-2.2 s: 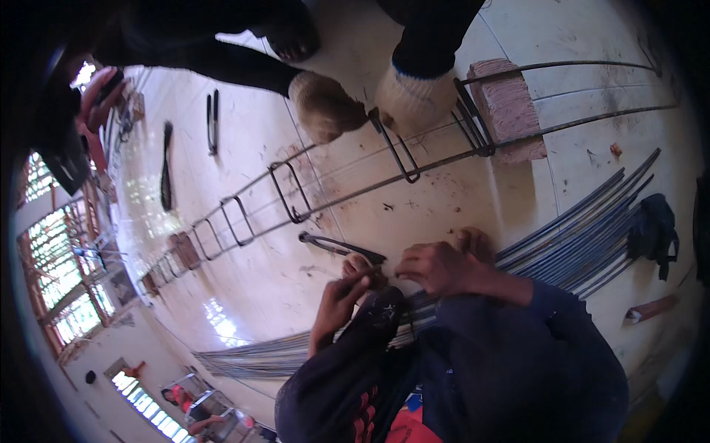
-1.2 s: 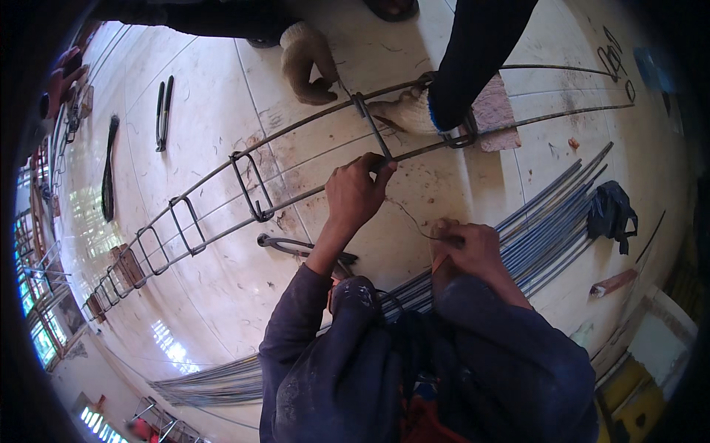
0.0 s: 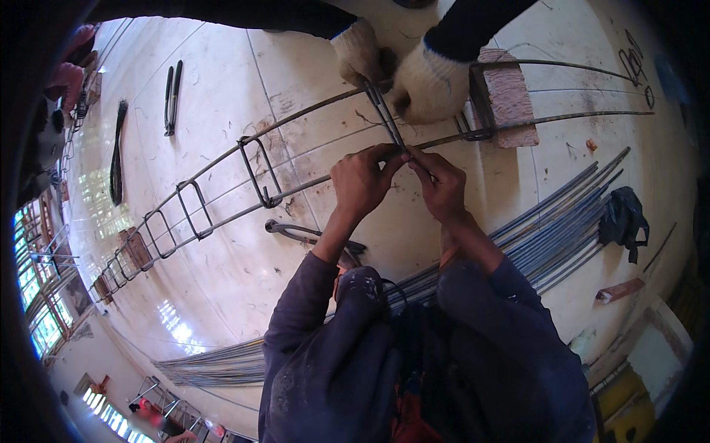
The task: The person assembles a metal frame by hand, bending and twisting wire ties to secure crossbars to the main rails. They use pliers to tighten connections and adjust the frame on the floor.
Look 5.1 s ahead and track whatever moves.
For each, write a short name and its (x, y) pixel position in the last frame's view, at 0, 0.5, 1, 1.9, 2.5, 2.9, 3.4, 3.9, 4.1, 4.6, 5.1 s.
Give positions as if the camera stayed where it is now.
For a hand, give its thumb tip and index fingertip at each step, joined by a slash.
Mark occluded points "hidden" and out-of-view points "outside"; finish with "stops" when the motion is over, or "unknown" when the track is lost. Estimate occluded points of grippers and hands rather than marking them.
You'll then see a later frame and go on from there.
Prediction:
thin metal tie wire: (422, 168) (418, 168) (439, 160) (438, 176) (408, 174) (406, 171) (406, 173) (412, 170) (413, 171) (409, 164) (406, 166)
right hand: (415, 164)/(412, 147) (411, 166)/(407, 148) (463, 204)/(459, 189) (459, 217)/(453, 208) (410, 197)/(404, 188) (407, 190)/(400, 179) (408, 196)/(403, 185) (421, 190)/(420, 177) (420, 187)/(420, 179) (410, 184)/(410, 157) (408, 186)/(406, 158)

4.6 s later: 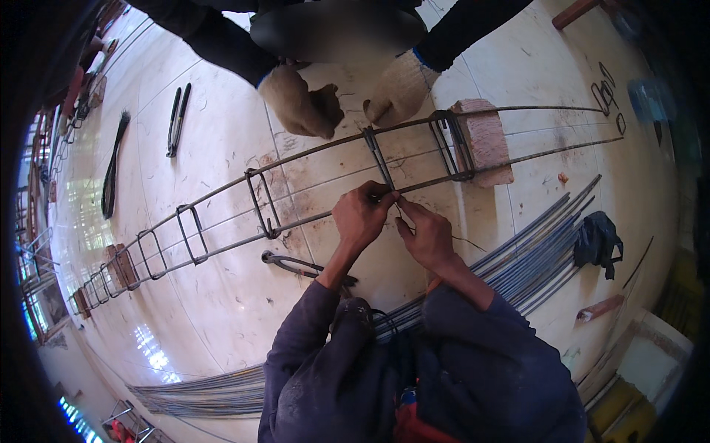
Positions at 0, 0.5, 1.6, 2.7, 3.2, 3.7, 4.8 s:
thin metal tie wire: (399, 203) (397, 204) (395, 190) (408, 173) (402, 191) (408, 208) (415, 212)
left hand: (395, 193)/(384, 193) (392, 195)/(381, 192) (394, 196)/(382, 196) (396, 194)/(383, 190) (397, 192)/(384, 189) (397, 195)/(386, 190) (404, 204)/(401, 191)
right hand: (400, 221)/(400, 197) (399, 222)/(397, 197) (398, 175)/(397, 166) (414, 241)/(406, 215) (412, 208)/(399, 184) (420, 219)/(419, 213) (415, 187)/(421, 185)

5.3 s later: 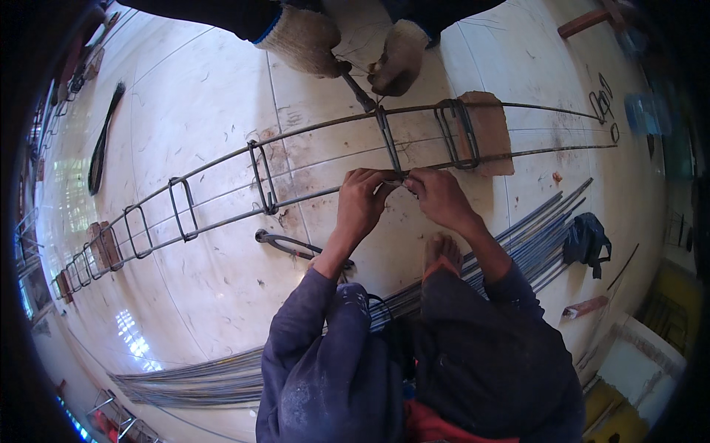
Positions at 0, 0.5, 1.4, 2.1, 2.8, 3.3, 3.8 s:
black long-handled pliers: (292, 246) (292, 246) (301, 248) (313, 252) (468, 213) (459, 227) (430, 217)
left hand: (395, 185)/(394, 177) (402, 180)/(404, 174) (311, 237)/(277, 243) (307, 253)/(295, 221) (402, 184)/(428, 182) (397, 188)/(389, 178) (397, 164)/(386, 162)
right hand: (410, 182)/(412, 183) (400, 194)/(404, 189) (409, 183)/(394, 199) (355, 269)/(344, 234) (469, 235)/(467, 210) (458, 253)/(458, 234) (430, 235)/(428, 218)

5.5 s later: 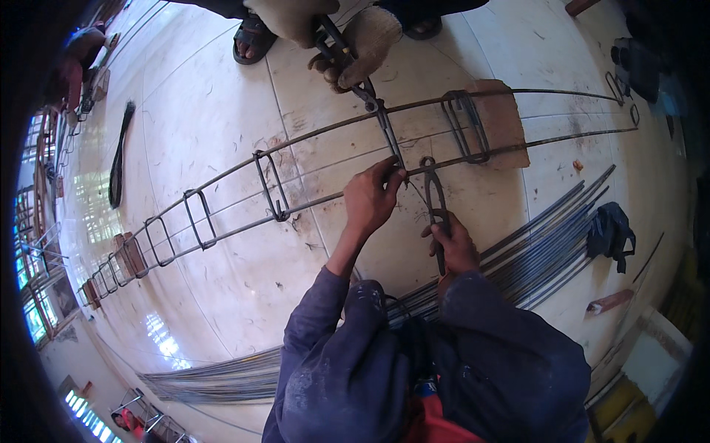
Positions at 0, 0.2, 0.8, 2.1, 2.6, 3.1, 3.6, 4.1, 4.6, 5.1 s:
thin metal tie wire: (415, 188) (415, 188) (410, 178) (403, 187) (405, 187) (405, 176) stops
black long-handled pliers: (436, 206) (451, 215) (468, 202) (447, 214) (438, 209) (433, 225) (445, 221) (445, 217) (445, 216) (449, 225)
left hand: (401, 172)/(394, 163) (392, 203)/(389, 195) (408, 178)/(426, 189) (413, 197)/(409, 187) (412, 197)/(408, 189) (430, 185)/(453, 189) (450, 179)/(444, 186) (446, 183)/(446, 194) (448, 184)/(446, 197) (451, 178)/(446, 186)
right hand: (433, 229)/(430, 218) (450, 243)/(447, 230) (475, 232)/(475, 216) (457, 236)/(455, 223) (444, 240)/(445, 226) (441, 242)/(434, 244) (449, 241)/(447, 244) (458, 244)/(453, 237) (458, 241)/(450, 239) (474, 232)/(449, 244)

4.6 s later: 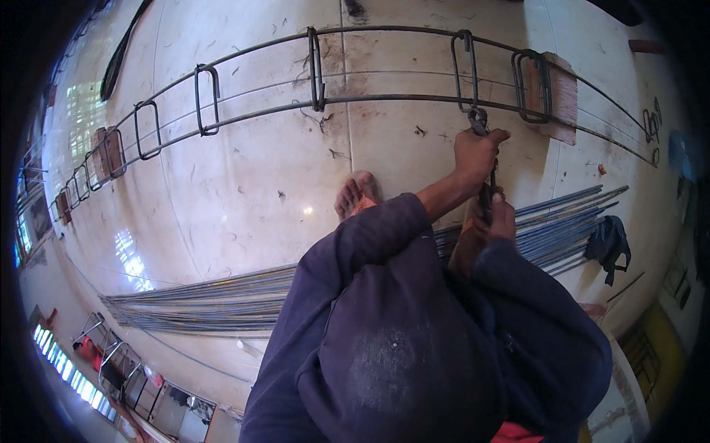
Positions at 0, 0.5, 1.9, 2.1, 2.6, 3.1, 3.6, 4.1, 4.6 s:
black long-handled pliers: (486, 166) (496, 174) (499, 167) (502, 165) (504, 170) (502, 169) (502, 177) (510, 168) (504, 167)
left hand: (503, 134)/(496, 146) (512, 128)/(505, 134) (504, 131)/(500, 136) (504, 129)/(502, 138) (508, 123)/(502, 135) (513, 132)/(509, 139) (507, 133)/(509, 147) (512, 123)/(515, 126) (507, 118)/(505, 133)
right hand: (491, 197)/(479, 193) (517, 190)/(489, 194) (513, 215)/(510, 224) (521, 208)/(514, 220) (529, 195)/(516, 228) (510, 216)/(524, 198) (525, 209)/(507, 228) (519, 211)/(529, 194) (525, 200)/(504, 211)

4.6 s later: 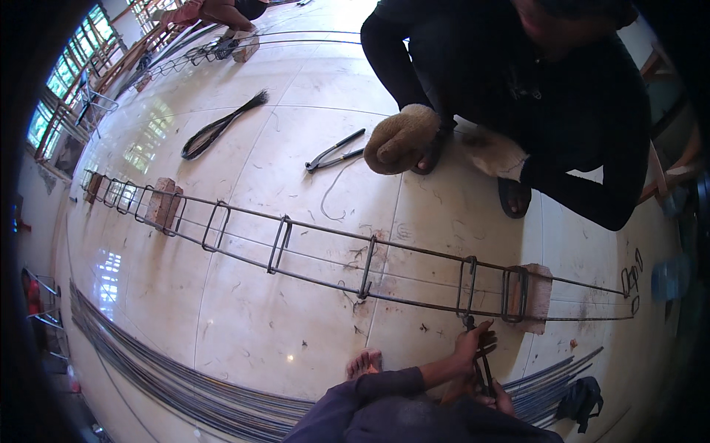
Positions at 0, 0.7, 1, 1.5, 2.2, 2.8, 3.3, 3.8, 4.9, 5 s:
black long-handled pliers: (480, 356) (483, 358) (486, 353) (480, 355) (480, 360) (484, 362) (479, 359) (482, 354) (467, 366) (466, 362)
left hand: (488, 319)/(485, 330) (492, 319)/(486, 333) (493, 315)/(482, 331) (489, 319)/(486, 331) (487, 320)/(486, 333) (491, 324)/(489, 339) (495, 330)/(491, 338) (495, 326)/(490, 334) (480, 334)/(474, 343) (481, 332)/(475, 338)
right hand: (495, 379)/(476, 388) (498, 375)/(485, 387) (492, 386)/(499, 375) (497, 377)/(484, 394) (495, 385)/(481, 391) (498, 386)/(481, 397) (491, 385)/(473, 396) (491, 389)/(497, 383) (486, 389)/(470, 395) (484, 385)/(473, 381)

